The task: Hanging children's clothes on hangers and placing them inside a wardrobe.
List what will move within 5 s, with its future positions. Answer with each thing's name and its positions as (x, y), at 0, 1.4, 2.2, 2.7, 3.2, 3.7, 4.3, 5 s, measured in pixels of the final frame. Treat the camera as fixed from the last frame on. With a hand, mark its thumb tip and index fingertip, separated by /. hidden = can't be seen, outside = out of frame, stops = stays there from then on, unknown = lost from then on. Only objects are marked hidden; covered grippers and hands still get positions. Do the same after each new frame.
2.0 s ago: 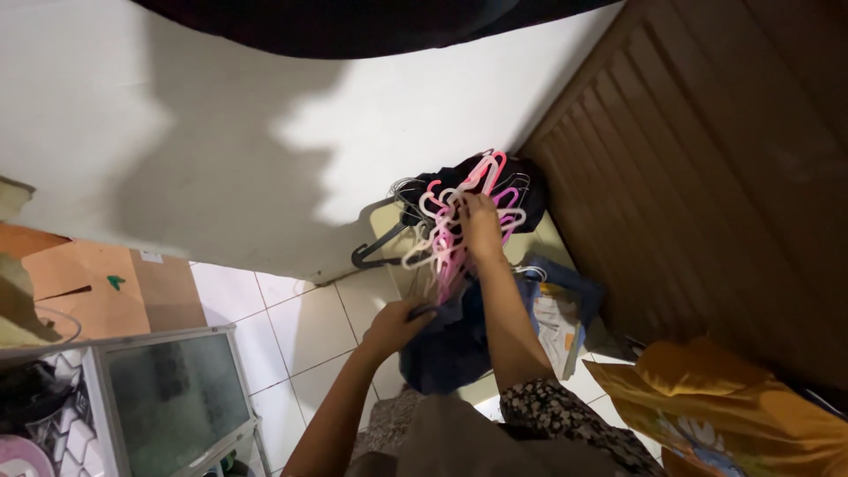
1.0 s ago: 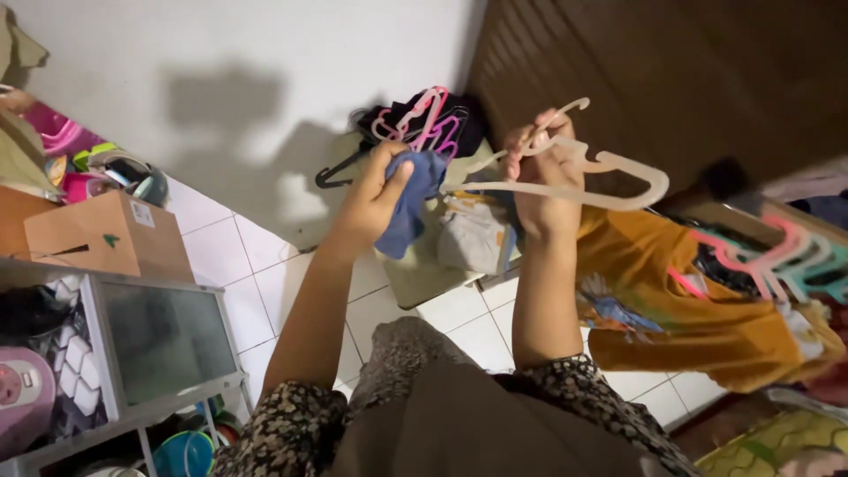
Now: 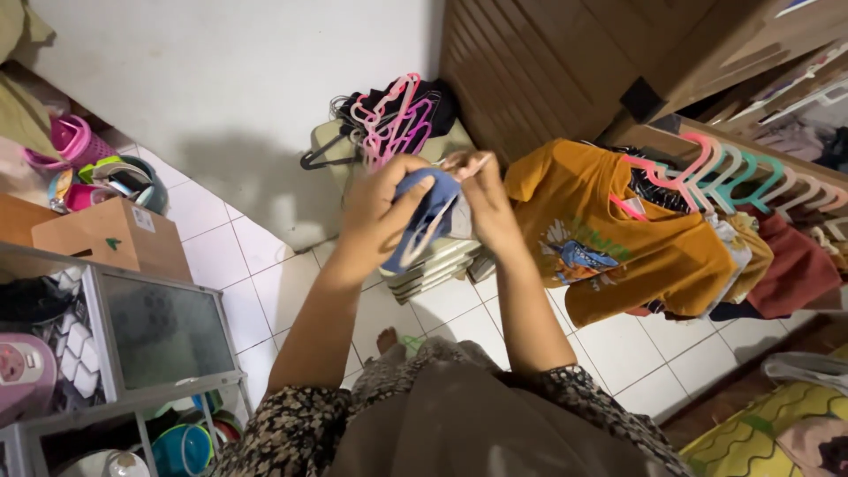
blue child's T-shirt: (424, 215) (433, 223) (443, 219) (540, 229) (625, 265) (663, 237) (640, 226) (636, 220)
cream plastic hanger: (444, 199) (451, 187) (457, 170) (608, 182) (736, 227) (756, 172) (741, 169) (737, 167)
left hand: (430, 181)/(431, 179) (399, 195)/(401, 178) (410, 189)/(401, 182) (518, 194)/(507, 184) (614, 227)/(610, 210) (615, 245)/(639, 180) (598, 226)/(628, 172) (576, 219)/(610, 180)
right hand: (463, 169)/(465, 168) (499, 162)/(500, 163) (481, 191)/(490, 176) (584, 223)/(607, 215) (655, 255)/(673, 243) (697, 187)/(721, 162) (688, 189)/(703, 167) (682, 202)/(705, 177)

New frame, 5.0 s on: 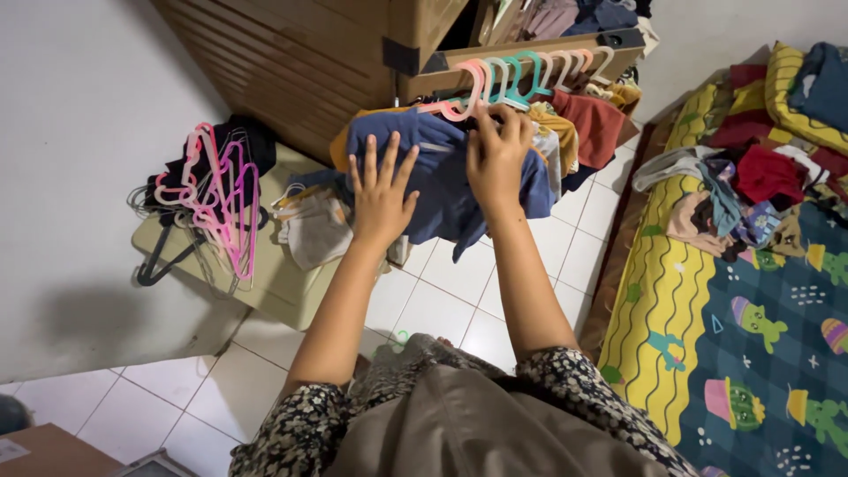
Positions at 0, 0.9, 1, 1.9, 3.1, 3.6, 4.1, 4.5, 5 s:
blue child's T-shirt: (444, 179) (439, 202) stops
cream plastic hanger: (457, 110) (444, 139) stops
brown wardrobe door with green mushroom cartoon: (440, 19) (440, 19) (440, 19) outside outside outside outside outside (349, 78)
left hand: (417, 194)/(416, 147) (425, 185)/(414, 144) (433, 175)/(420, 131) (412, 83)/(391, 28) (484, 75)/outside (478, 106)/(469, 34) (452, 138)/(443, 68) (374, 180)/(345, 123) (342, 222)/(309, 176)
right hand: (478, 132)/(477, 103) (453, 144)/(459, 110) (455, 133)/(461, 96) outside outside (647, 39)/outside (647, 76)/(721, 32) (653, 69)/(744, 21) (431, 152)/(445, 104)

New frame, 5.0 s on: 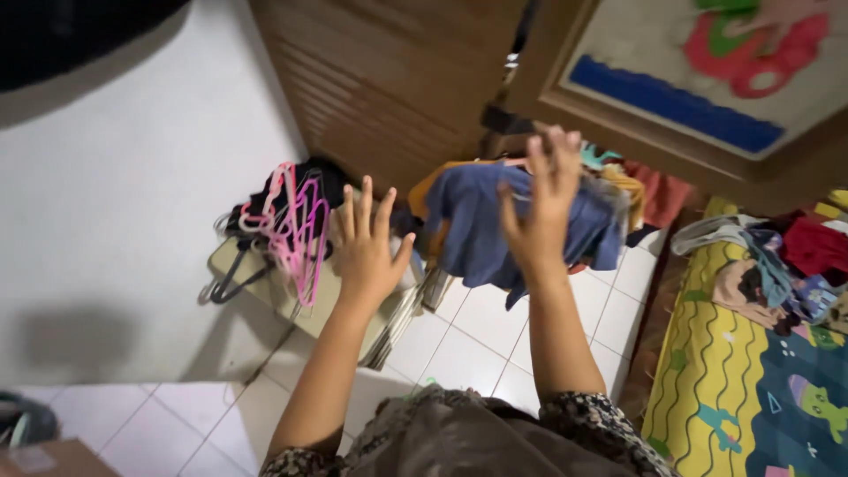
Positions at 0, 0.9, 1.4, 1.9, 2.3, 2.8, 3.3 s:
small off-white shorts: (404, 265) (404, 265) (339, 280) (333, 265) (255, 270) (190, 337) (210, 348)
left hand: (411, 237)/(392, 191) (311, 315)/(280, 282) (353, 287)/(349, 269) (363, 276)/(359, 273) (280, 266)/(277, 255) (206, 302)/(205, 304) (231, 341)/(235, 334)
right hand: (507, 181)/(532, 140) (356, 267)/(348, 238) (373, 265)/(366, 252) (360, 273)/(358, 256) (311, 256)/(310, 233) (283, 275)/(287, 269) (282, 285)/(293, 287)

